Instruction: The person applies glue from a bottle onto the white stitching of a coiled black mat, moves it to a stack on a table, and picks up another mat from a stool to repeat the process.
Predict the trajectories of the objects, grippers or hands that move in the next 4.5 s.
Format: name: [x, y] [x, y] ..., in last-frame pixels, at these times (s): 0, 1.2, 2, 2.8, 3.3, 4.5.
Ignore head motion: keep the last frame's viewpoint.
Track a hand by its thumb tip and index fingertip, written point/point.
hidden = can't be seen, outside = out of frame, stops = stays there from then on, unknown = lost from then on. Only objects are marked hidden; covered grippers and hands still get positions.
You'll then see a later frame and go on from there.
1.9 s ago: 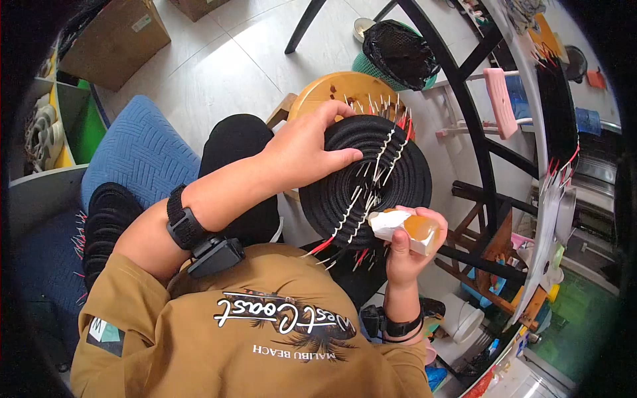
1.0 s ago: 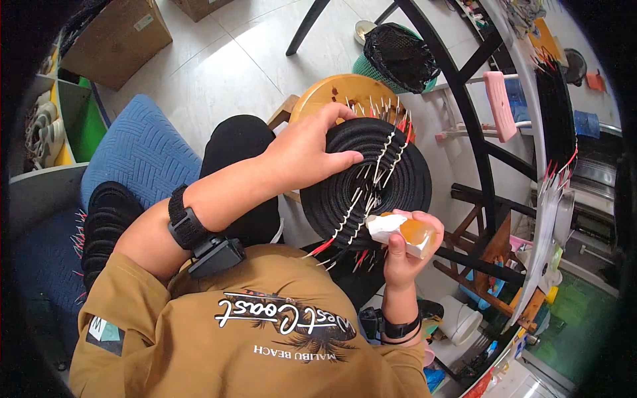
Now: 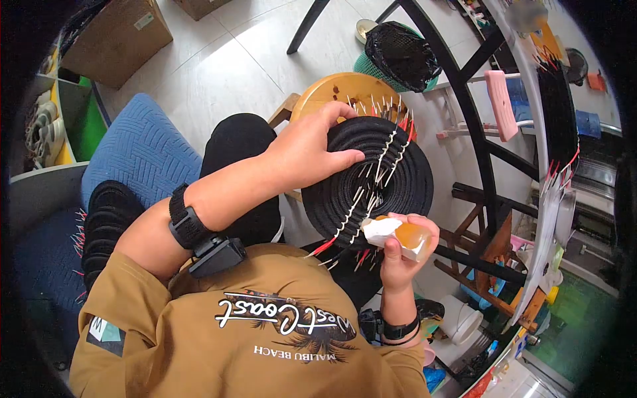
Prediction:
glue bottle with white wrapping: [397, 235] [401, 240] [396, 245] [392, 247] [399, 246] [393, 252]
right hand: [383, 244]/[415, 218] [385, 253]/[418, 226] [375, 259]/[410, 231] [371, 260]/[407, 233] [380, 261]/[413, 231] [375, 266]/[407, 238]

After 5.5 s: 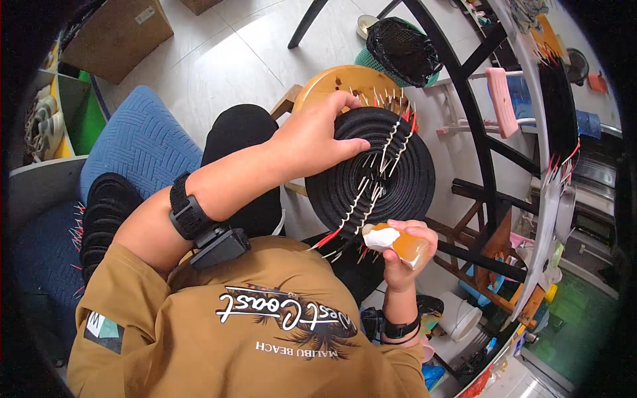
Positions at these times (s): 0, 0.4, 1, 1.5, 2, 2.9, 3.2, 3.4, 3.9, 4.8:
glue bottle with white wrapping: [397, 243] [393, 235] [380, 238] [384, 241] [377, 244] [397, 232] [393, 231] [386, 231] [386, 234] [387, 238]
right hand: [377, 257]/[410, 228] [392, 250]/[410, 212] [357, 253]/[394, 221] [362, 258]/[400, 226] [349, 260]/[391, 235] [402, 243]/[413, 210] [395, 243]/[414, 210] [371, 247]/[406, 212] unknown

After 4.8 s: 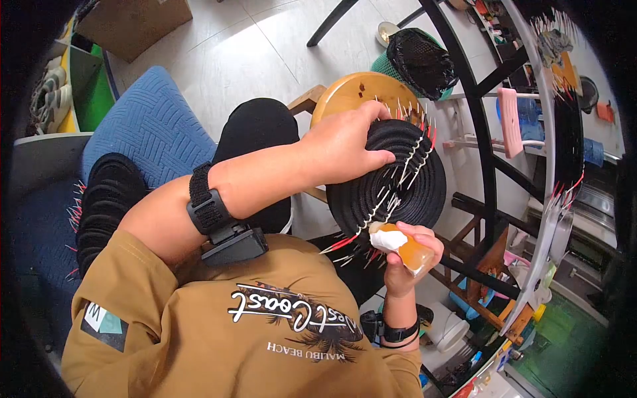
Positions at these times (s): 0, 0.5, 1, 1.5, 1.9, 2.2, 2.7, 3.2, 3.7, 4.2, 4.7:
glue bottle with white wrapping: [401, 246] [401, 244] [400, 246] [409, 238] [408, 241] [408, 242] [407, 242] [412, 241] [411, 233] stops
right hand: [382, 261]/[420, 237] [380, 260]/[419, 234] [381, 260]/[419, 236] [399, 254]/[431, 223] [392, 256]/[426, 227] [394, 257]/[428, 229] [386, 256]/[425, 232] [397, 257]/[429, 228] [399, 248]/[431, 218] [398, 250]/[431, 223] [400, 250]/[432, 224]

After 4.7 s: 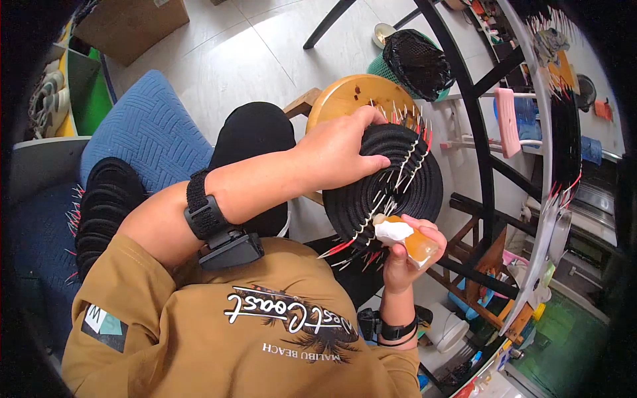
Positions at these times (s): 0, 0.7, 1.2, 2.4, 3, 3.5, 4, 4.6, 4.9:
glue bottle with white wrapping: [406, 238] [406, 236] [408, 235] [502, 300] [490, 301] [485, 298] [481, 280] [465, 198] [450, 167]
coiled black mat with white stitching: [383, 186] [383, 187] [384, 186] [518, 107] [579, 127] [573, 132] stops
coiled black mat with white stitching: hidden hidden hidden [389, 195] [389, 195] [389, 195] [389, 195] [377, 189] [369, 186]
left hand: [382, 161]/[378, 123] [383, 160]/[379, 122] [386, 162]/[379, 122] [569, 43]/[555, 64] [602, 140]/[595, 141] [595, 149]/[579, 145] [532, 164]/[511, 145] [386, 166]/[388, 118] [379, 164]/[380, 120]
right hand: [394, 252]/[427, 225] [393, 248]/[427, 223] [394, 245]/[427, 224] [510, 316]/[514, 287] [497, 313]/[500, 286] [492, 310]/[494, 283] [491, 292]/[491, 263] [470, 195]/[479, 185] [450, 158]/[466, 155]

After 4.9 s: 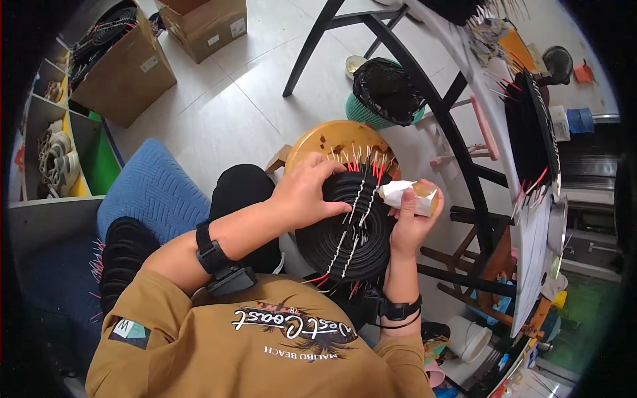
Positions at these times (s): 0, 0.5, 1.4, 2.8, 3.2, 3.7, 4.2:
right hand: [405, 190]/[425, 182] [402, 190]/[422, 181] [398, 193]/[421, 183] [401, 196]/[421, 187] [394, 201]/[416, 190] stops

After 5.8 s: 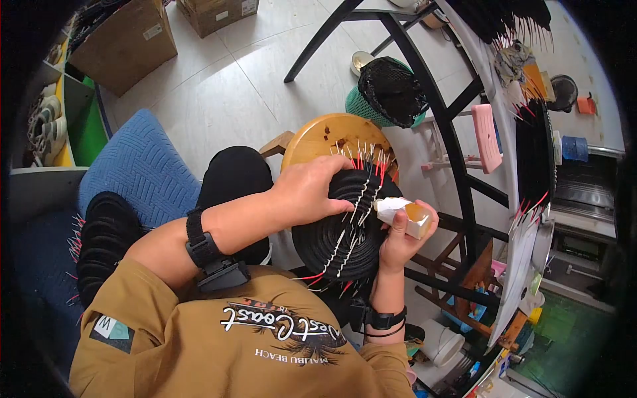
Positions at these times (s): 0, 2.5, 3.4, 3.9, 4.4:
glue bottle with white wrapping: [404, 215] [402, 223] [390, 214] [389, 216] [397, 216]
right hand: [396, 212]/[418, 202] [401, 220]/[421, 209] [380, 213]/[406, 201] [381, 215]/[406, 203] [394, 212]/[415, 200]

